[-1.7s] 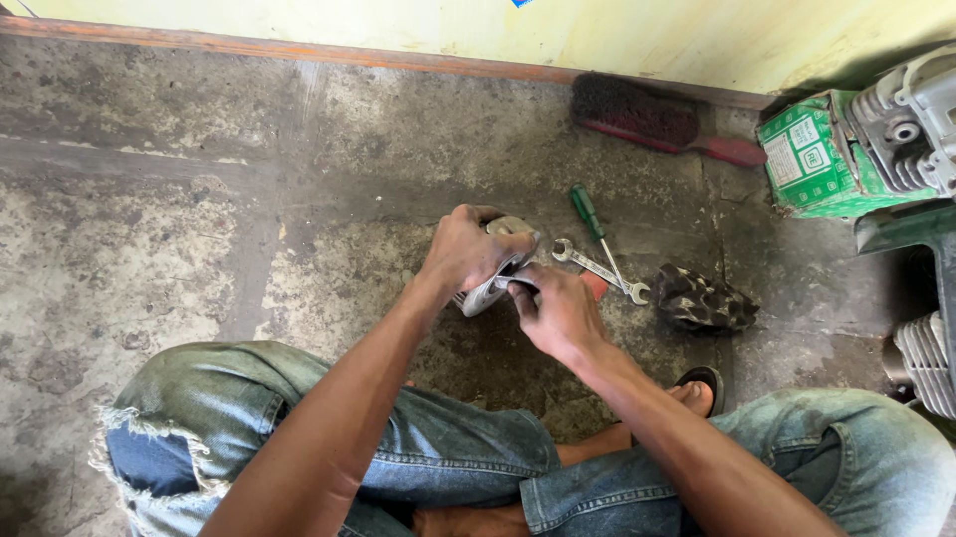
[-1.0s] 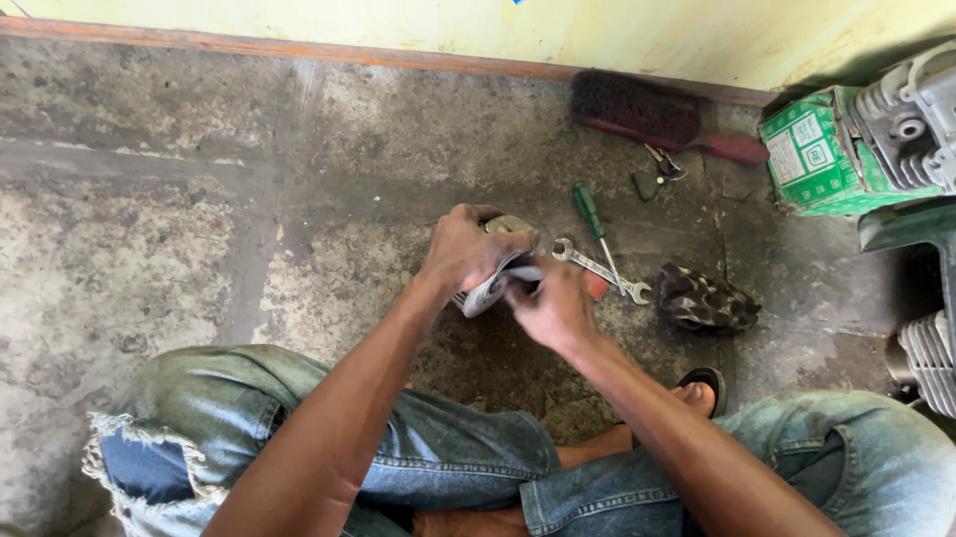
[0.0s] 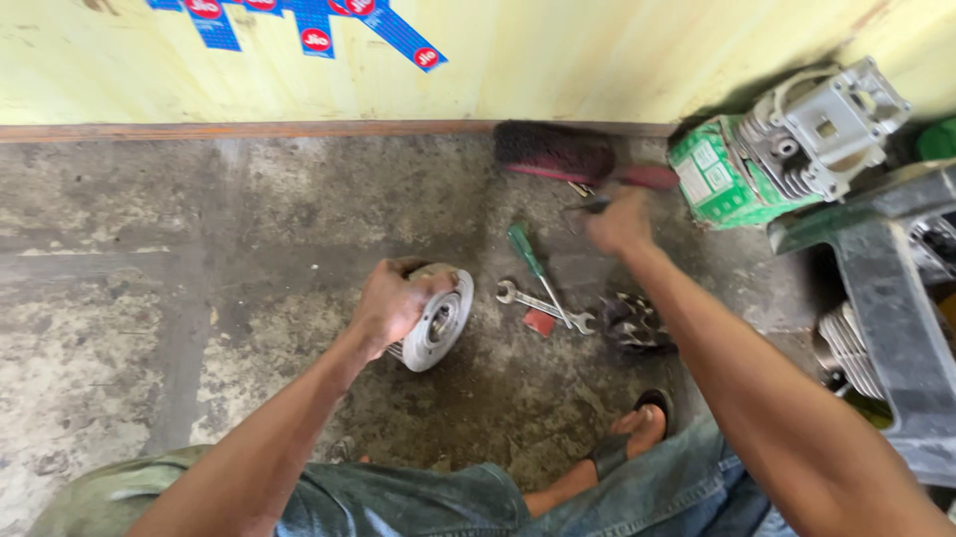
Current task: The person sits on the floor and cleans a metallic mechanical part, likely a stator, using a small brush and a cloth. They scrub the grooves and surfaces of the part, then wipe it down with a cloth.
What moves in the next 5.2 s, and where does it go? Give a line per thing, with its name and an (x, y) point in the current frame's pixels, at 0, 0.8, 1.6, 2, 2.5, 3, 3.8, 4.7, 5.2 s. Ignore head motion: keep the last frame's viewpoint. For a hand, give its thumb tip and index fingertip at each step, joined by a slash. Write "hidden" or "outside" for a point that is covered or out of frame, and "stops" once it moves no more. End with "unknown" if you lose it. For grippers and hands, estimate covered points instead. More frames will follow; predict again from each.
folded piece of sandpaper: (406, 303) (261, 224) (459, 318) (466, 318) (463, 321) (463, 317) (482, 311) (467, 316) (463, 307)
bunch of keys: (587, 198) (52, 308) hidden hidden hidden hidden hidden hidden hidden
left hand: (450, 280)/(440, 271) (443, 292)/(444, 283) (466, 286)/(439, 270) (467, 286)/(453, 271) (470, 285)/(460, 277) (469, 280)/(451, 268) (469, 278)/(459, 274) (464, 280)/(471, 285) (456, 277)/(449, 289)
right hand: (573, 212)/(587, 202) (235, 264)/(232, 224) (452, 334)/(469, 330) (451, 332)/(455, 313) (465, 335)/(468, 330) (467, 335)/(475, 329) (476, 327)/(468, 311) (467, 331)/(478, 325) (461, 316)/(476, 313)

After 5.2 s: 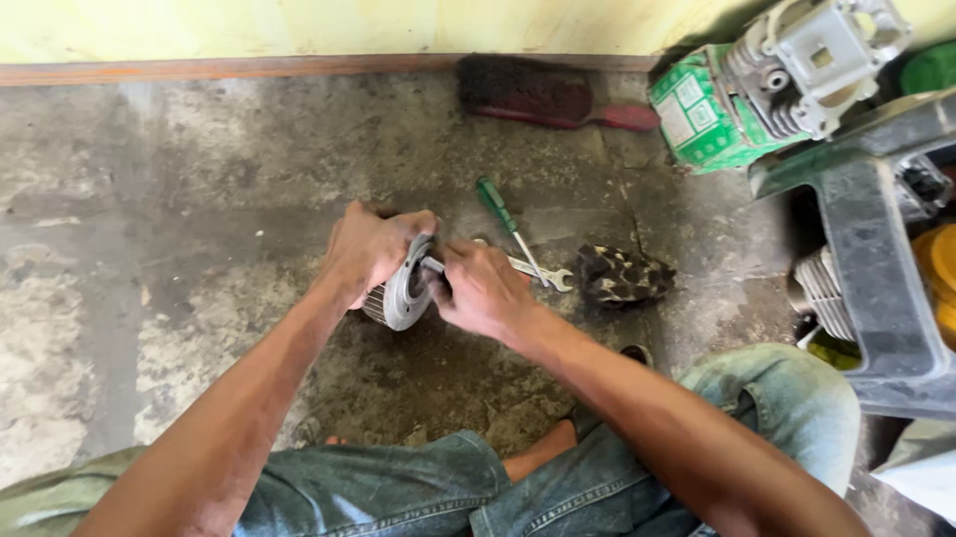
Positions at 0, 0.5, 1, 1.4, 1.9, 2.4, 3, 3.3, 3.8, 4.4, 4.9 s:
finned metal cylinder head: (400, 280) (403, 277) (399, 272) (404, 277) (391, 274) (386, 274) (385, 268) (390, 265) stops
folded piece of sandpaper: (432, 265) (430, 271) (450, 255) (486, 254) (467, 261) (414, 262) (420, 254) (432, 244) (420, 249) (436, 234) (437, 241)
left hand: (421, 232)/(414, 246) (421, 230)/(418, 239) (420, 218)/(421, 224) (421, 289)/(379, 218) (391, 260)/(359, 235) (408, 230)/(391, 205) (405, 231)/(387, 206) (404, 229)/(380, 203) (399, 232)/(384, 208) (402, 231)/(376, 206) (407, 233)/(383, 208)
right hand: (430, 276)/(446, 271) (434, 279)/(439, 268) (438, 268)/(446, 257) (472, 267)/(480, 260) (455, 275)/(457, 271) (408, 279)/(411, 273) (411, 273)/(413, 270) (417, 262)/(418, 261) (417, 267)/(418, 259) (422, 260)/(417, 255) (421, 263)/(420, 264)

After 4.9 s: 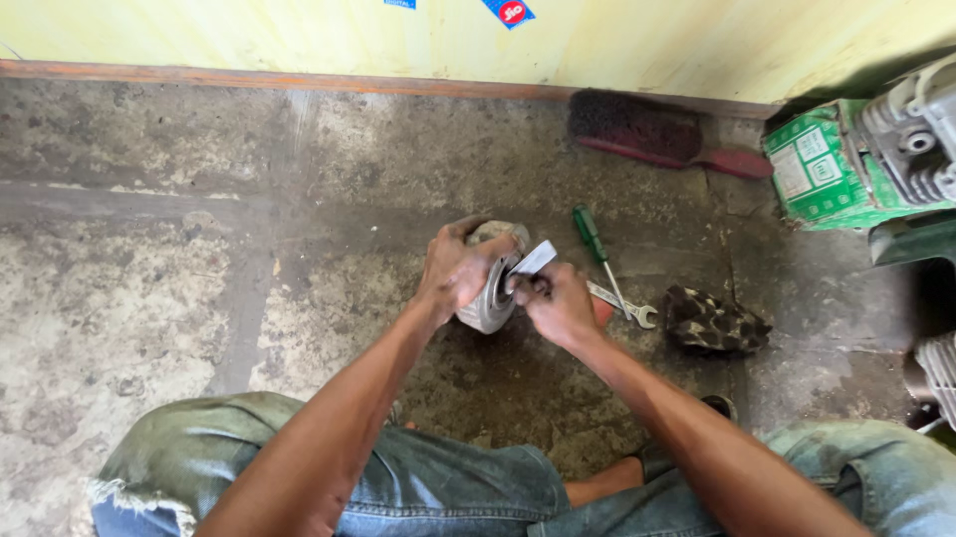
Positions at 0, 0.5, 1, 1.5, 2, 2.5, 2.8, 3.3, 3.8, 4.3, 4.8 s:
finned metal cylinder head: (493, 279) (492, 279) (491, 282) (495, 287) (493, 283) (492, 283) (492, 287) (491, 291) (494, 281) (500, 276) (504, 296)
folded piece of sandpaper: (533, 261) (522, 264) (524, 264) (525, 273) (522, 278) (518, 282) (519, 283) (569, 283) (548, 272) (535, 294) (533, 293)
left hand: (514, 248)/(491, 223) (510, 243)/(485, 216) (512, 249)/(495, 228) (514, 248)/(498, 228) (518, 252)/(503, 224) (519, 246)/(505, 233) (518, 248)/(505, 239) (510, 248)/(506, 242) (497, 272)/(480, 220) (511, 273)/(488, 235) (518, 261)/(502, 230)
right hand: (515, 279)/(514, 280) (515, 285)/(512, 281) (517, 289)/(515, 287) (517, 289)/(517, 283) (519, 292)/(520, 290) (512, 297)/(522, 296) (517, 299)/(522, 293) (550, 285)/(544, 285) (547, 282)/(540, 284) (539, 309)/(542, 301) (533, 316)/(539, 298)

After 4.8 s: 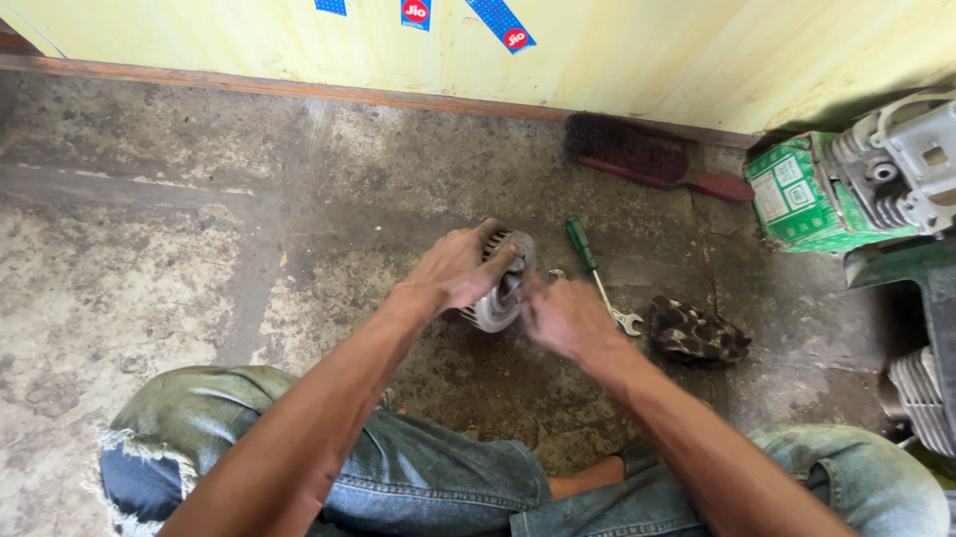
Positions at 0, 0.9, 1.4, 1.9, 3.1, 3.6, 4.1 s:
left hand: (513, 248)/(500, 223) (523, 251)/(516, 231) (521, 253)/(510, 231) (517, 253)/(508, 221) (528, 256)/(523, 222) stops
right hand: (525, 304)/(531, 289) (535, 304)/(536, 285) (536, 303)/(530, 279) (545, 313)/(556, 309) (526, 307)/(527, 295) (537, 318)/(545, 313) (541, 309)/(541, 297)

